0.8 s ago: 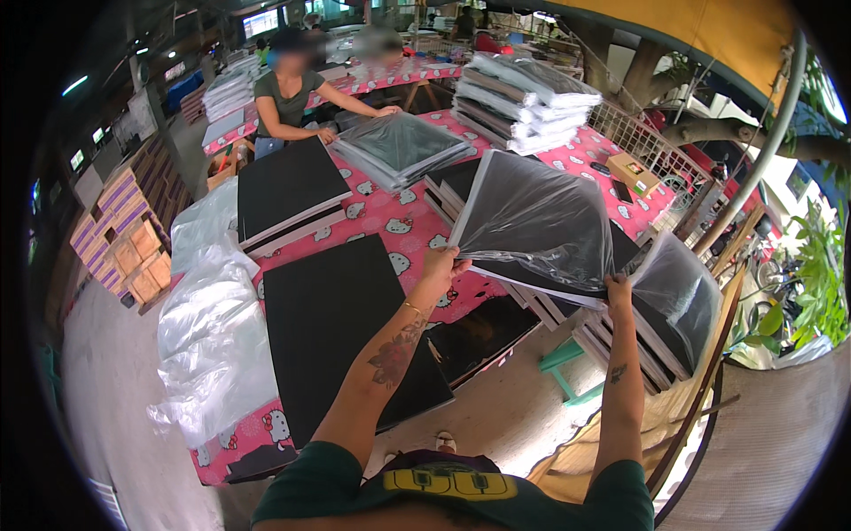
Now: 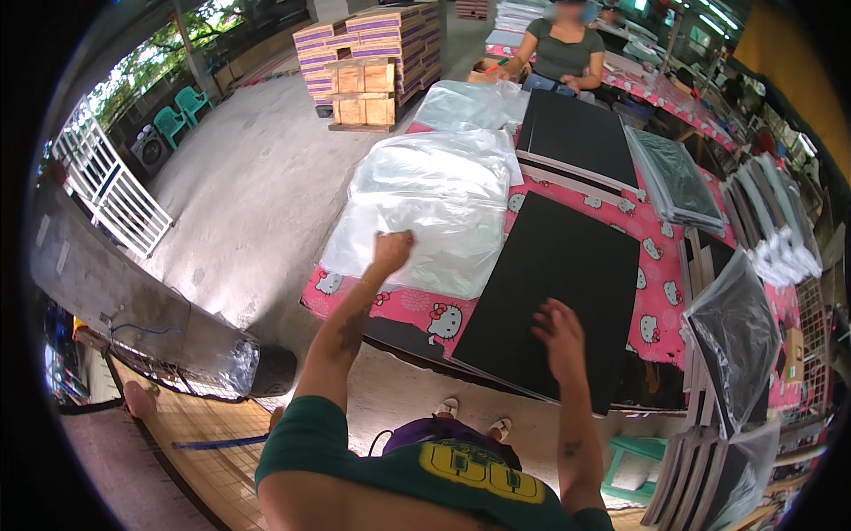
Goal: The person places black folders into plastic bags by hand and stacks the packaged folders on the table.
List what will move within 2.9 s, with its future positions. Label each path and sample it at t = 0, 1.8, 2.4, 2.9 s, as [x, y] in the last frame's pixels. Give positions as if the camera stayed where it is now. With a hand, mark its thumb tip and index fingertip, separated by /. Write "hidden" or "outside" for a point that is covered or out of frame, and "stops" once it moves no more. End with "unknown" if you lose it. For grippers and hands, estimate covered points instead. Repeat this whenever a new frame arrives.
clear plastic bag: [419, 226] [625, 368] [569, 372] [568, 368]
clear plastic bag: hidden [442, 193] [494, 198] [494, 198]
left hand: [421, 246]/[419, 238] [448, 253]/[442, 236] [557, 356]/[557, 351] [468, 298]/[483, 263]
right hand: [567, 314]/[559, 305] [660, 379]/[651, 367] [589, 373]/[591, 374] [633, 431]/[647, 390]

